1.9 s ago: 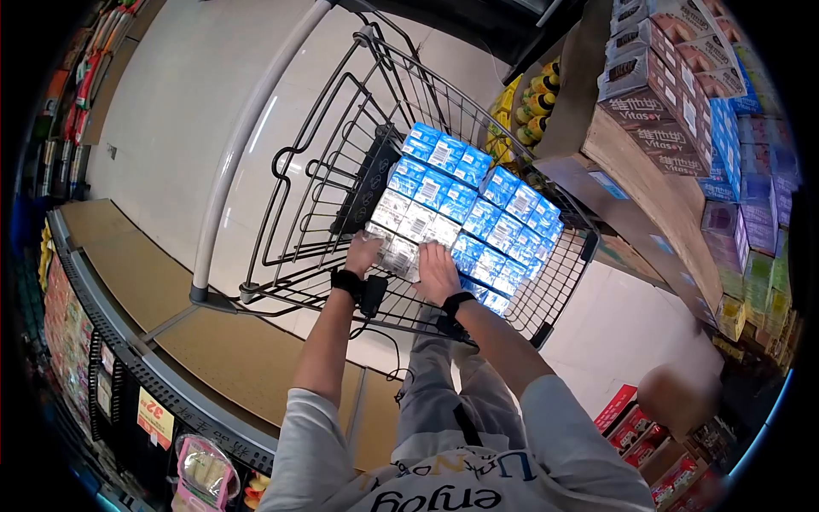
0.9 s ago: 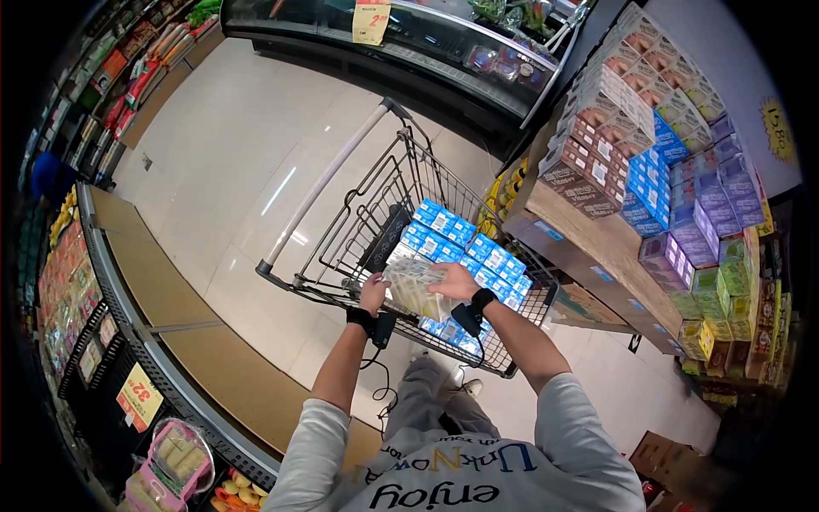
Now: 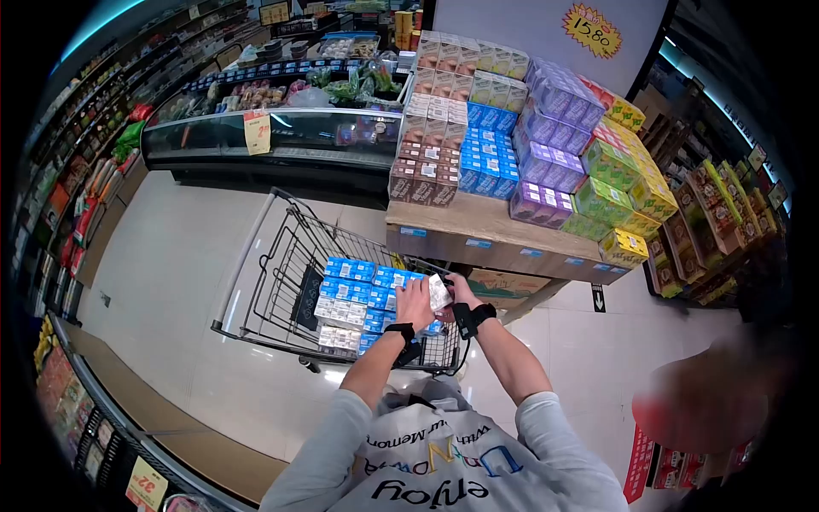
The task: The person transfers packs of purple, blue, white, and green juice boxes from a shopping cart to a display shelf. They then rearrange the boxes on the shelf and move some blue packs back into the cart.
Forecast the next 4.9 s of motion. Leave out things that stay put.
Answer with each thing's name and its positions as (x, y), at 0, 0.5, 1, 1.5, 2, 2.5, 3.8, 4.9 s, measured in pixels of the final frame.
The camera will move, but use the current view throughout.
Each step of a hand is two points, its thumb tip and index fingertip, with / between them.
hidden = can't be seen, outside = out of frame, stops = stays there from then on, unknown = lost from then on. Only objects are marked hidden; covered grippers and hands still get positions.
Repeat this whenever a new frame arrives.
white and green Vitasoy carton pack: (433, 293) (431, 277) (415, 288) (427, 285) (437, 291) (469, 189) (489, 122) (493, 126)
left hand: (429, 304)/(426, 274) (420, 267)/(408, 245) (368, 272)/(381, 271) (383, 262)/(395, 262) (388, 261)/(414, 268) (449, 177)/(438, 162) (473, 114)/(470, 101) (348, 322)/(342, 324)
right hand: (445, 273)/(436, 283) (461, 276)/(443, 273) (456, 260)/(437, 268) (469, 260)/(454, 262) (488, 266)/(460, 271) (504, 180)/(506, 158) (505, 124)/(505, 114) (400, 305)/(396, 300)

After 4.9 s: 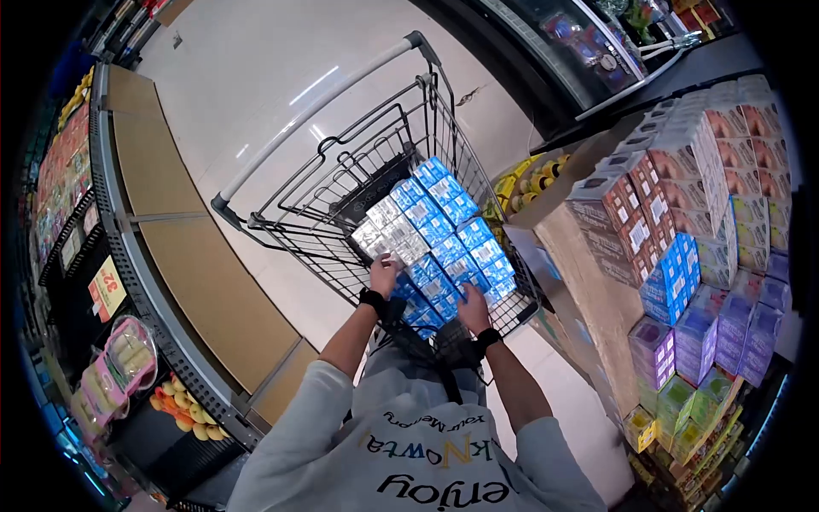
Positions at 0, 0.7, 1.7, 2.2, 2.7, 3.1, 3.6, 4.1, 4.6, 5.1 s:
white and green Vitasoy carton pack: (398, 230) (389, 223) (410, 255) (486, 348) (518, 393) (526, 395) (496, 384) (498, 378) (531, 359) (537, 347)
left hand: (395, 260)/(388, 251) (368, 223)/(385, 235) (394, 268)/(392, 253) (457, 330)/(460, 320) (512, 386)/(513, 362) (524, 400)/(523, 369) (504, 411)/(522, 398) (487, 383)/(496, 360) (503, 348)/(503, 326) (517, 293)/(527, 302)
right hand: (461, 295)/(463, 282) (397, 252)/(417, 227) (417, 260)/(428, 260) (508, 358)/(491, 353) (543, 405)/(532, 387) (542, 404)/(538, 384) (514, 361)/(515, 348) (506, 349)/(498, 338) (563, 359)/(546, 341) (583, 367)/(565, 348)

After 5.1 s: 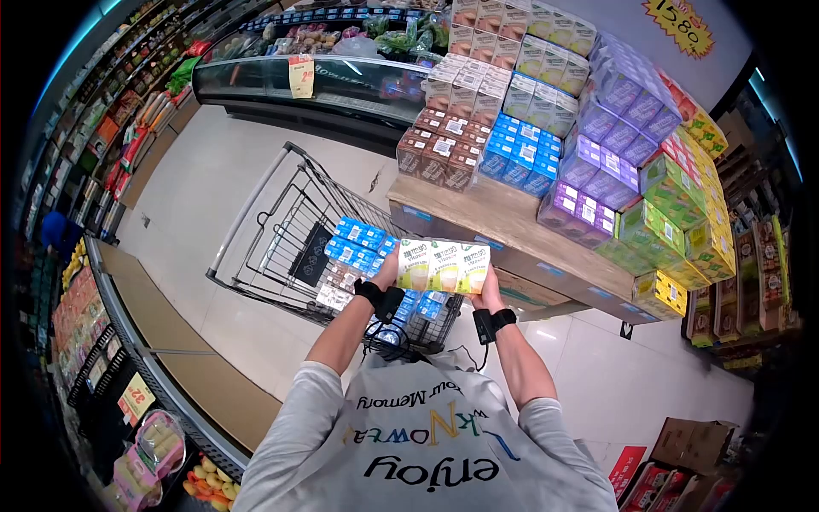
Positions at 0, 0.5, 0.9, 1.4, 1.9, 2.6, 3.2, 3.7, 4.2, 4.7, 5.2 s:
white and green Vitasoy carton pack: (443, 266) (460, 255) (461, 255) (465, 235) (518, 109) (553, 77) stops
blue Vitasoy carton pack: (402, 306) (402, 306) (402, 306) (402, 306) (402, 306) (402, 306) (402, 306) (402, 306) (402, 306) (386, 297) (384, 298)
left hand: (397, 238)/(417, 244) (416, 226)/(433, 228) (416, 231)/(432, 229) (419, 188)/(443, 200) (497, 98)/(486, 71) (515, 71)/(516, 60) (403, 164)/(398, 159) (372, 290)/(372, 289) (361, 292)/(361, 292) (371, 277)/(371, 280) (367, 284)/(370, 286)
right hand: (490, 254)/(468, 255) (507, 246)/(486, 245) (504, 247)/(491, 241) (509, 228)/(493, 225) (545, 122)/(562, 87) (557, 109)/(571, 90) (496, 193)/(488, 182) (448, 297)/(445, 296) (415, 320)/(422, 316) (405, 304)/(417, 306) (410, 305)/(414, 311)

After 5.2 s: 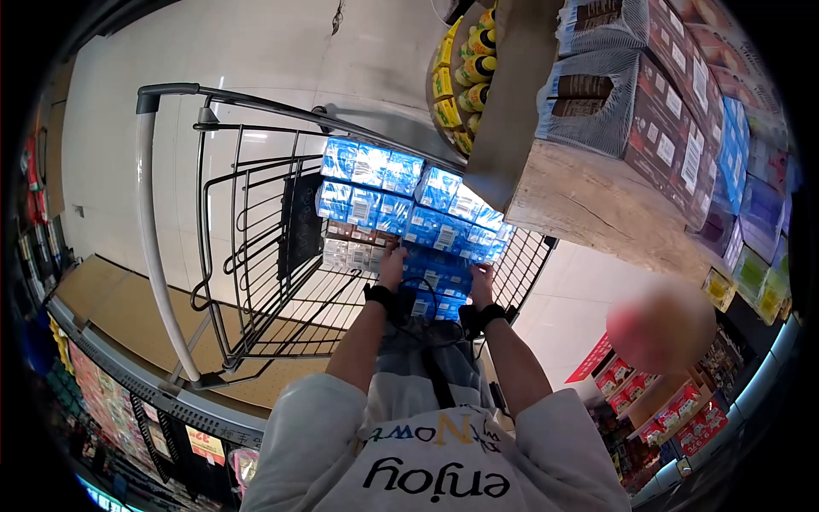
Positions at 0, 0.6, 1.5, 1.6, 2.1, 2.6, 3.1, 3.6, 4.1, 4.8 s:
blue Vitasoy carton pack: (436, 269) (435, 268) (466, 322) (479, 303) (498, 404) (510, 382) (533, 401) (539, 391) (549, 378) (684, 310)
left hand: (403, 248)/(403, 240) (401, 262)/(402, 263) (422, 342)/(442, 325) (431, 308)/(423, 281) (506, 415)/(499, 368) (496, 451)/(514, 422) (485, 484)/(521, 452) (500, 451)/(531, 425) (517, 442)/(544, 415) (698, 405)/(706, 361)
right hand: (471, 262)/(474, 264) (471, 266)/(465, 269) (507, 324)/(514, 332) (501, 366)/(517, 370) (574, 458)/(575, 454) (552, 399)/(533, 377) (600, 397)/(585, 397) (611, 415)/(590, 401) (619, 401)/(599, 390) (715, 371)/(725, 330)

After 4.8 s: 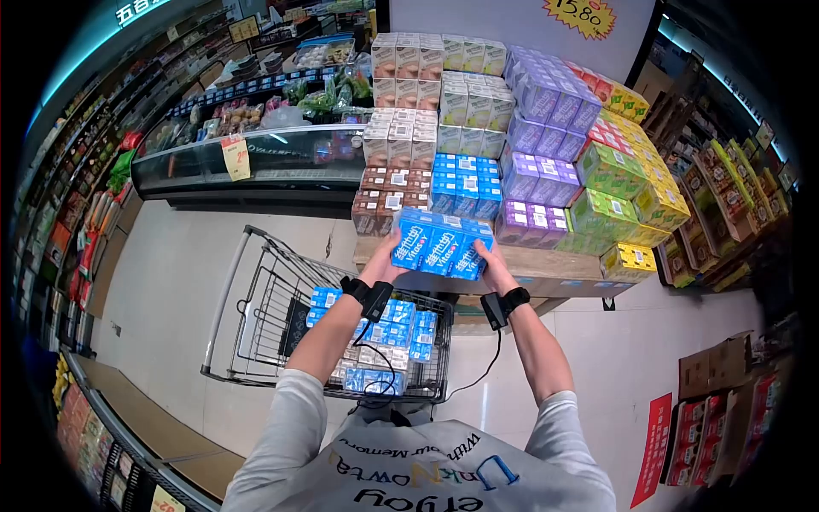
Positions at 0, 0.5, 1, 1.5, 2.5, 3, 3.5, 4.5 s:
blue Vitasoy carton pack: (442, 244) (483, 149) (473, 143) (471, 157) stops
left hand: (400, 229)/(410, 227) (447, 149)/(449, 135) (438, 144)/(434, 134) (421, 178)/(418, 167) (353, 334)/(353, 335) (361, 339)/(361, 342) (362, 349)/(361, 351) (358, 338)/(359, 349)
right hand: (476, 238)/(473, 226) (495, 165)/(519, 135) (499, 150)/(502, 122) (469, 195)/(472, 173) (410, 337)/(415, 338) (403, 337)/(409, 341) (407, 348)/(413, 352) (409, 349)/(410, 357)

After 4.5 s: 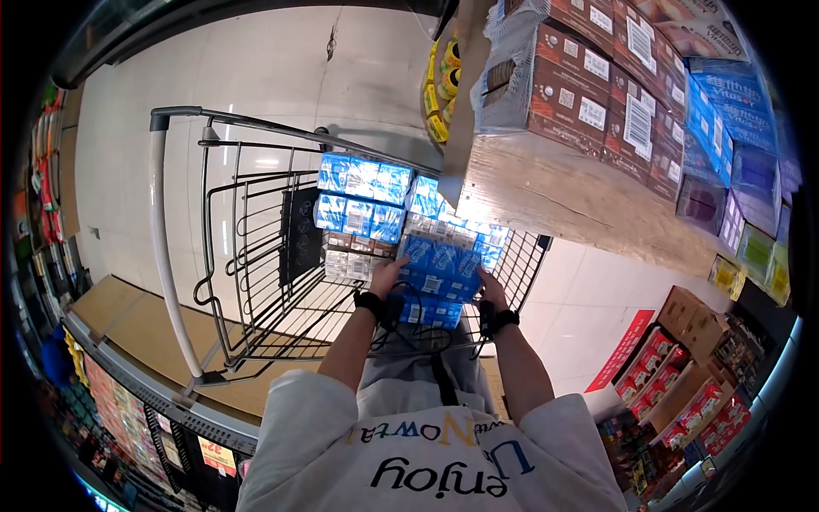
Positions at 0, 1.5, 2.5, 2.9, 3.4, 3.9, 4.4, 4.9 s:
blue Vitasoy carton pack: (439, 269) (431, 288) (412, 268) (436, 276) (531, 313) (575, 341) (616, 383) (626, 368)
left hand: (406, 253)/(404, 260) (419, 307)/(418, 305) (388, 301)/(391, 297) (397, 256)/(401, 273) (491, 301)/(492, 309) (525, 324)/(531, 330) (587, 404)/(575, 415) (598, 365)/(597, 374)
right hand: (478, 268)/(475, 271) (443, 318)/(437, 324) (430, 233)/(438, 226) (472, 267)/(472, 270) (578, 294)/(568, 304) (619, 337)/(616, 323) (657, 367)/(666, 339) (691, 349)/(678, 343)

